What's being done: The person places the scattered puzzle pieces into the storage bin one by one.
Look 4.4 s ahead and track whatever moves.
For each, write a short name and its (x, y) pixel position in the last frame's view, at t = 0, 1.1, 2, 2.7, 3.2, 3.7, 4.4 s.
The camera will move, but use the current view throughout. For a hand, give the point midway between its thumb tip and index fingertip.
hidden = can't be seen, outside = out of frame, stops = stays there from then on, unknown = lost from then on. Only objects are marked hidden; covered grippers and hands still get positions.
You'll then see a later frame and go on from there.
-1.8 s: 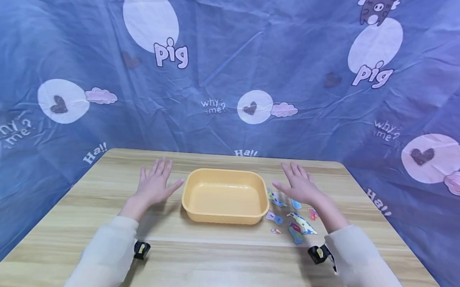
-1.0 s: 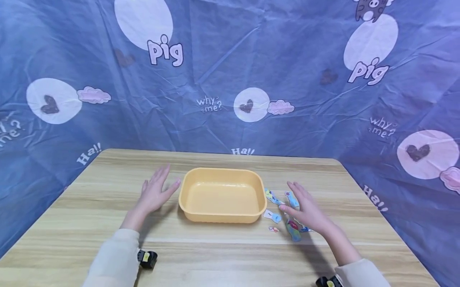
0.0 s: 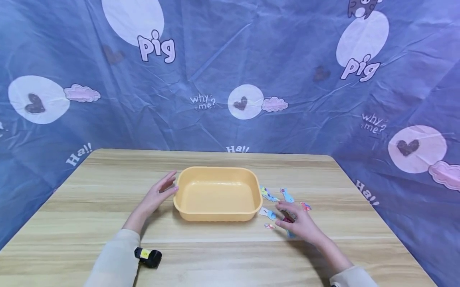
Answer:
tiny pink and white puzzle piece: (270, 226) (270, 226) (268, 225) (270, 224) (270, 221) (276, 208) (276, 188)
right hand: (281, 217) (274, 229) (274, 226) (275, 226) (278, 224) (283, 213) (283, 190)

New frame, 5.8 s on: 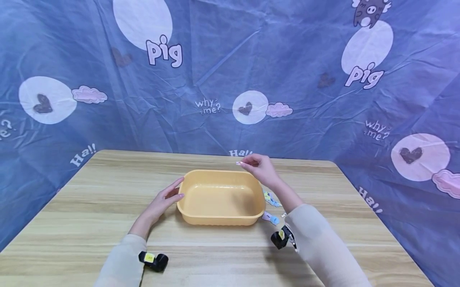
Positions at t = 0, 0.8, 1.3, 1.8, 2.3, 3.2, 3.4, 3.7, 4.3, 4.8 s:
tiny pink and white puzzle piece: (239, 163) (218, 163) (206, 169) (202, 178) (197, 181) (199, 185) stops
right hand: (245, 165) (223, 165) (209, 172) (205, 180) (201, 183) (202, 188) stops

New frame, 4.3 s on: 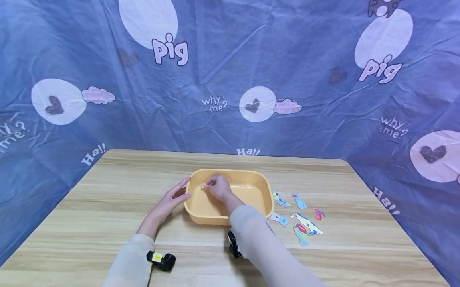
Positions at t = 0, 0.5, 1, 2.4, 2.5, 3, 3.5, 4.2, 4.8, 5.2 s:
right hand: (208, 189) (207, 189) (207, 190) (212, 177) (213, 176) (222, 168) (239, 166) (277, 165) (294, 175) (294, 185)

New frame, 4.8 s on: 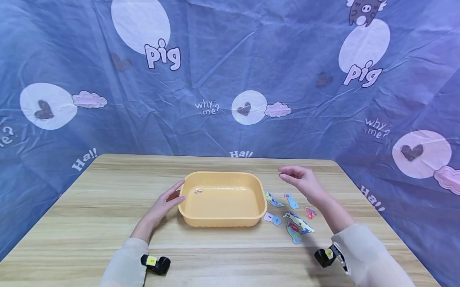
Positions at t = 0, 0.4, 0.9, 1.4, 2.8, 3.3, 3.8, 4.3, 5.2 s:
blue and yellow puzzle piece: (272, 201) (272, 201) (272, 201) (272, 201) (272, 200) (272, 199) (272, 200) (273, 200) (279, 191)
right hand: (285, 175) (285, 184) (282, 193) (284, 198) (283, 206) (283, 206) (284, 205) (286, 203) (293, 194)

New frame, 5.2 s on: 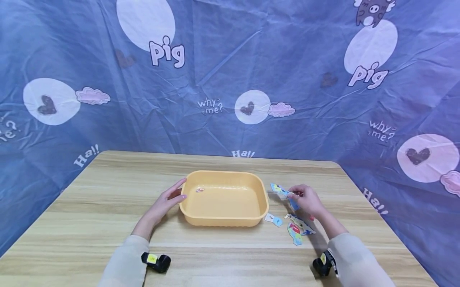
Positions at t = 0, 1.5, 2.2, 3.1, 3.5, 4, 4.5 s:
blue and yellow puzzle piece: (281, 191) (250, 170) (231, 172) (216, 179) (214, 182) (215, 185) (215, 189)
right hand: (295, 195) (265, 174) (245, 176) (229, 182) (226, 185) (228, 188) (229, 191)

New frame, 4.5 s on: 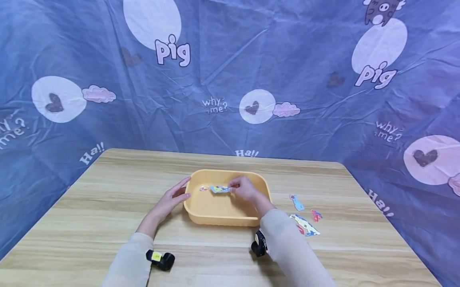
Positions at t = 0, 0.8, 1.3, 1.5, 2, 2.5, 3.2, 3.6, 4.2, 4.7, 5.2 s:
right hand: (233, 191) (233, 192) (233, 191) (233, 191) (234, 191) (233, 187) (236, 179) (242, 173) (264, 173) (280, 186) (290, 199)

